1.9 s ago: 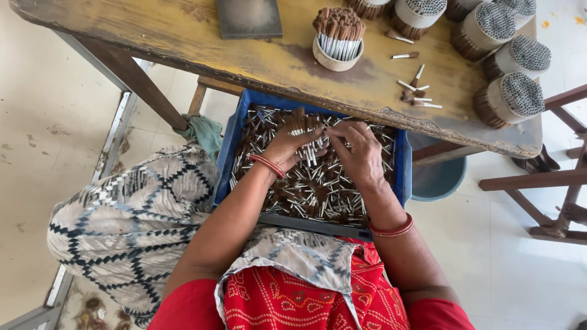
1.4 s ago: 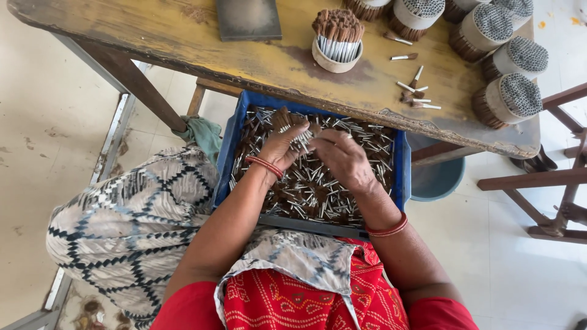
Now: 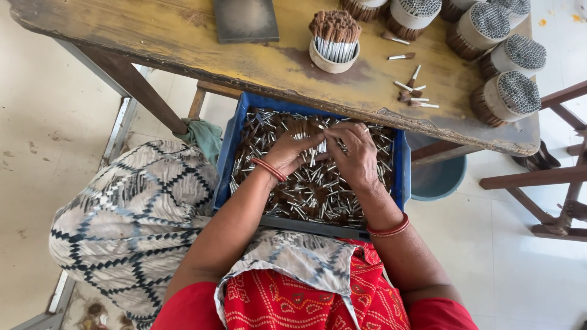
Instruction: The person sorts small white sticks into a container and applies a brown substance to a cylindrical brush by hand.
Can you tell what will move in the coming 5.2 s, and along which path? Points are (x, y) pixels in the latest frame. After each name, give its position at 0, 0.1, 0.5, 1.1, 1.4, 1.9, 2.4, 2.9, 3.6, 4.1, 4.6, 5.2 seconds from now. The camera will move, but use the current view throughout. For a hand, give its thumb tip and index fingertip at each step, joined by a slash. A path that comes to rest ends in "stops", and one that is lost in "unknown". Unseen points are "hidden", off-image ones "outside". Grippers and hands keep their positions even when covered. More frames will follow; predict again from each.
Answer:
bunch of brown-bristled brush tips: (303, 130) (303, 130) (307, 135) (303, 134) (296, 129) (304, 144) (308, 141) (316, 141) (308, 135) (306, 131) (300, 134) (310, 142)
left hand: (319, 137)/(319, 125) (317, 132)/(319, 127) (321, 146)/(320, 133) (318, 143)/(318, 132) (313, 130)/(308, 115) (324, 160)/(324, 133) (319, 151)/(312, 132) (326, 152)/(316, 113) (320, 142)/(322, 131) (320, 140)/(318, 126) (313, 129)/(313, 120) (323, 154)/(328, 138)
right hand: (328, 138)/(329, 130) (325, 140)/(328, 132) (321, 138)/(318, 125) (320, 141)/(320, 129) (317, 144)/(318, 124) (304, 170)/(300, 126) (302, 167)/(303, 123) (319, 134)/(318, 127) (321, 150)/(313, 140) (322, 138)/(323, 125) (315, 146)/(316, 138) (303, 171)/(307, 122)

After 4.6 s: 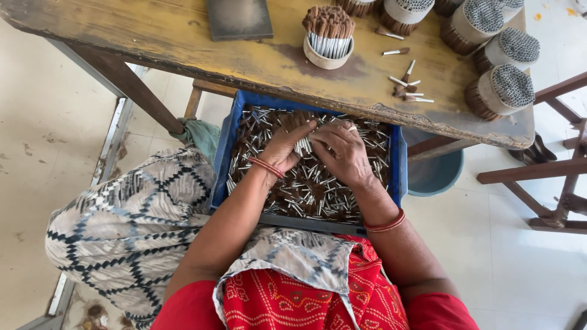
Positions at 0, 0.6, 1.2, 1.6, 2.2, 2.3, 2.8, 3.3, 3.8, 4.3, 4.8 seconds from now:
bunch of brown-bristled brush tips: (298, 131) (308, 139) (309, 141) (306, 129) (306, 131) (309, 134) (315, 133) (359, 107) (334, 19) hidden hidden
left hand: (311, 125)/(311, 116) (322, 151)/(327, 135) (322, 155)/(327, 138) (314, 135)/(306, 117) (315, 127)/(320, 124) (322, 141)/(326, 127) (326, 148)/(322, 119) (330, 154)/(338, 131) (344, 56)/outside (344, 70)/outside (286, 171)/(330, 167)
right hand: (313, 143)/(314, 135) (302, 167)/(305, 119) (301, 165)/(298, 126) (310, 154)/(320, 115) (341, 117)/(335, 121) (329, 125)/(329, 123) (306, 166)/(318, 104) (365, 74)/(362, 93) (319, 4)/outside (318, 42)/outside (379, 96)/(398, 74)

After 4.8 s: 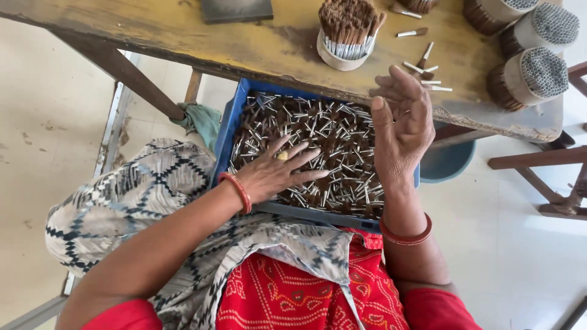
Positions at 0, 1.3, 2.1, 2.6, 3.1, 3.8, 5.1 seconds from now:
bunch of brown-bristled brush tips: hidden (314, 144) (312, 144) (299, 127) (300, 137) (301, 134) (304, 139)
left hand: (282, 173)/(327, 168) (319, 167)/(316, 147) (319, 158)/(312, 132) (319, 131)/(313, 129) (308, 127)/(315, 135) (316, 141)/(307, 135) (313, 152)/(308, 135)
right hand: (375, 100)/(396, 75) (314, 160)/(312, 132) (310, 155)/(308, 139) (325, 135)/(327, 126) (312, 145)/(311, 137) (332, 130)/(328, 123) (296, 175)/(292, 129)

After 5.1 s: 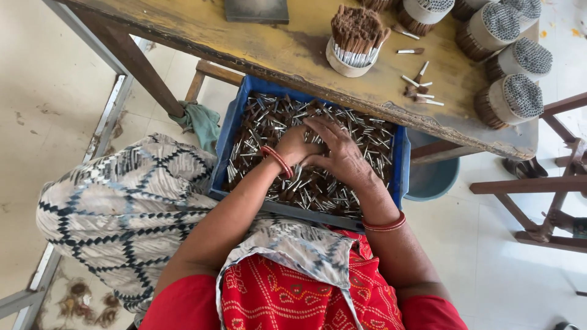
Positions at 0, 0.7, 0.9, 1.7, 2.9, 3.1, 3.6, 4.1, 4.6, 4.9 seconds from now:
bunch of brown-bristled brush tips: (313, 137) (297, 126) (297, 127) (312, 126) (300, 121) (314, 130) (308, 123) (300, 121) (304, 121) (313, 127)
left hand: (320, 150)/(316, 134) (300, 109)/(305, 112) (300, 113)/(300, 112) (328, 140)/(326, 121) (315, 120)/(314, 113) (320, 139)/(320, 119) (322, 131)/(323, 117) (312, 113)/(317, 112) (315, 124)/(319, 120) (327, 144)/(327, 131)
right hand: (304, 165)/(307, 119) (306, 160)/(292, 143) (304, 160)/(296, 147) (307, 163)/(327, 103) (320, 136)/(317, 125) (313, 137)/(316, 120) (302, 156)/(319, 110) (312, 154)/(302, 144) (305, 162)/(312, 136) (306, 155)/(330, 100)

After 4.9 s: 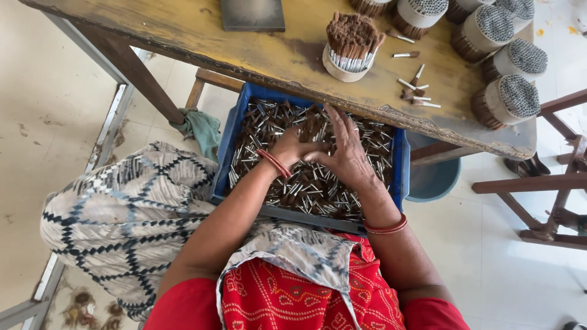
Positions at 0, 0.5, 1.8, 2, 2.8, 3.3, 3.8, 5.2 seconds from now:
bunch of brown-bristled brush tips: (313, 131) (314, 130) (301, 129) (317, 144) (316, 136) (310, 135) (312, 146) (309, 134)
left hand: (326, 148)/(326, 135) (326, 146)/(324, 139) (321, 132)/(325, 130) (332, 160)/(326, 155) (332, 151)/(332, 135) (323, 146)/(315, 142) (324, 164)/(331, 152) (320, 151)/(314, 140)
right hand: (306, 159)/(328, 105) (323, 149)/(321, 140) (301, 170)/(308, 125) (308, 177)/(305, 132) (332, 139)/(332, 127) (322, 145)/(323, 139) (305, 176)/(301, 135) (316, 153)/(313, 144)

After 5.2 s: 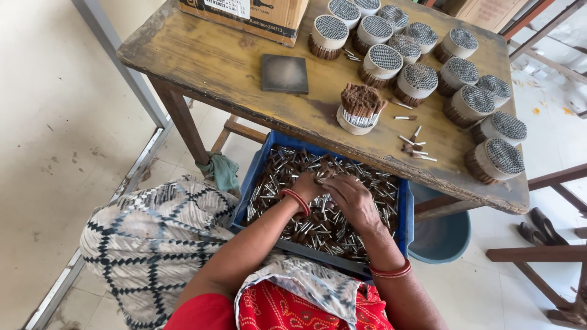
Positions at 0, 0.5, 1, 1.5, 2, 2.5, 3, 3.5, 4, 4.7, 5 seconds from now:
bunch of brown-bristled brush tips: (323, 177) (327, 176) (319, 173) (325, 187) (328, 187) (320, 175) (324, 181) (324, 181) (326, 183) (329, 175) (313, 167)
left hand: (332, 192)/(327, 183) (338, 188)/(336, 175) (331, 171)/(334, 167) (335, 195)/(337, 192) (334, 196)/(331, 189) (331, 168)/(335, 166) (333, 190)/(332, 182) (336, 184)/(337, 169) (335, 195)/(342, 175) (341, 178)/(346, 169) (324, 164)/(325, 160)
right hand: (329, 189)/(327, 181) (335, 180)/(343, 161) (334, 186)/(333, 177) (323, 194)/(325, 177) (331, 188)/(330, 180) (330, 186)/(332, 177) (331, 182)/(331, 177) (316, 205)/(333, 157) (322, 200)/(320, 167) (344, 174)/(341, 170) (326, 193)/(315, 182)

